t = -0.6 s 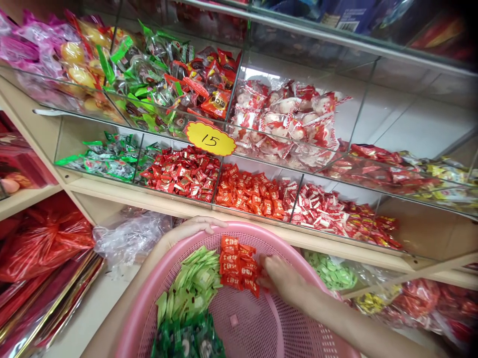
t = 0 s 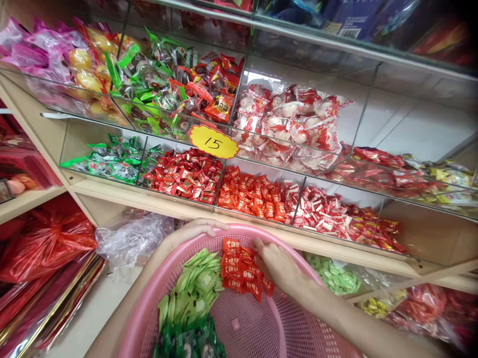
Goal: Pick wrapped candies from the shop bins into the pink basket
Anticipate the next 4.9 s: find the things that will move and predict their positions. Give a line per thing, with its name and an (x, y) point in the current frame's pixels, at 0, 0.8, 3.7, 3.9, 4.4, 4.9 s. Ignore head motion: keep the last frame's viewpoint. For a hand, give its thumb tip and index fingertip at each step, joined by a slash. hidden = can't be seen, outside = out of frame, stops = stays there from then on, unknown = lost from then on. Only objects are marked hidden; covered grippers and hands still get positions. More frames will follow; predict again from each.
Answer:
right hand: (268, 256)/(256, 248) (267, 255)/(265, 262) (273, 282)/(269, 287) (268, 288)/(266, 297) (263, 301)/(260, 308) (260, 188)/(261, 187)

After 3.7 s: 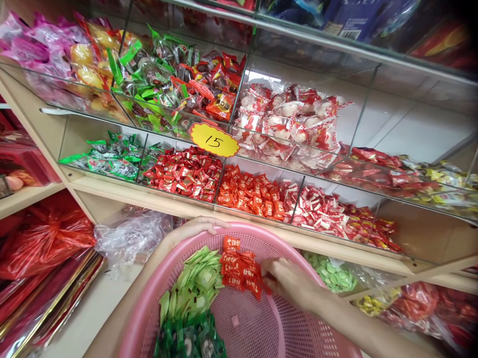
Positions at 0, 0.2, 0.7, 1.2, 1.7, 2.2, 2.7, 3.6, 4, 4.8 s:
pink plastic basket: (235, 307) (235, 307) (235, 306) (234, 297) (230, 285) (229, 281) (229, 278) (227, 284) hidden hidden
orange-red wrapped candy: hidden hidden hidden hidden hidden hidden hidden (225, 198) (246, 195) hidden
right hand: (271, 279)/(267, 284) (266, 285)/(264, 293) (261, 298)/(258, 305) (260, 186)/(261, 186) (251, 188)/(252, 182) (236, 199)/(232, 188) (231, 198)/(227, 182) (225, 202)/(217, 191) (243, 199)/(237, 188) unknown

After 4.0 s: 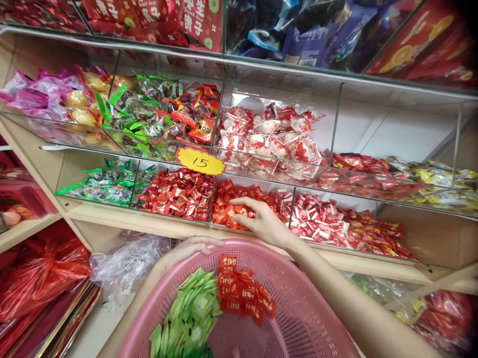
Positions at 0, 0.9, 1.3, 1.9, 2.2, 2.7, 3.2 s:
orange-red wrapped candy: (239, 212) hidden hidden (248, 273) stops

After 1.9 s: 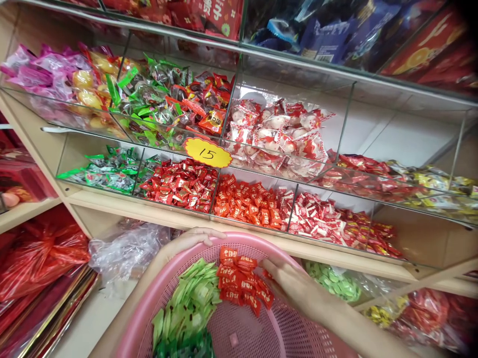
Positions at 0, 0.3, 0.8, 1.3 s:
right hand: (275, 279)/(263, 278) (280, 287)/(257, 264) (275, 281)/(266, 278) (267, 276)/(261, 276)

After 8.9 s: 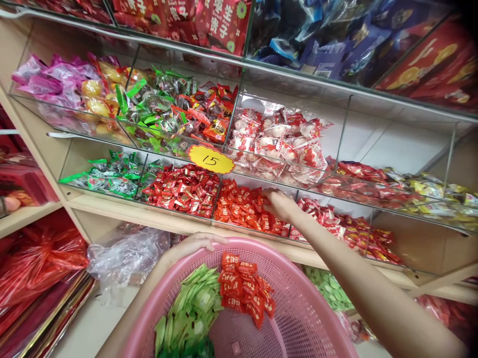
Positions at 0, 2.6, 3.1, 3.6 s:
orange-red wrapped candy: hidden (252, 259) (249, 262) (268, 273)
right hand: (267, 204)/(263, 198) (262, 265)/(258, 262) (256, 269)/(254, 261) (272, 281)/(269, 272)

